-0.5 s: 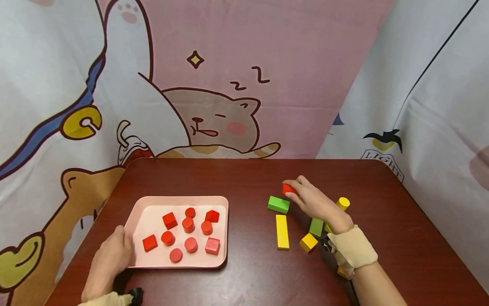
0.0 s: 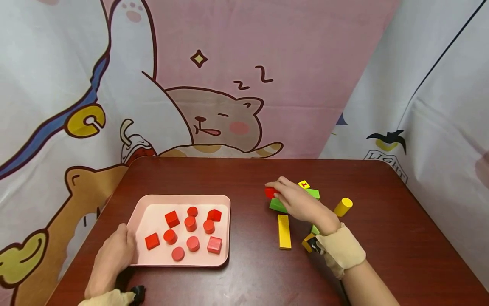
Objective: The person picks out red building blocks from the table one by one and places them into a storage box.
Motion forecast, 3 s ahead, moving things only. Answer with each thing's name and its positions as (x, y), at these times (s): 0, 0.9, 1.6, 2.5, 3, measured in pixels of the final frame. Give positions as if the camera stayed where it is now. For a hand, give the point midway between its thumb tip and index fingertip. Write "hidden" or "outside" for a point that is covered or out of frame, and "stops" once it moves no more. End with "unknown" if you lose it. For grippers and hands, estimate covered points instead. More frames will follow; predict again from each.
red cube block: (270, 192) (218, 202) (202, 211) (199, 218) hidden
right hand: (272, 192) (220, 202) (202, 210) (199, 216) unknown

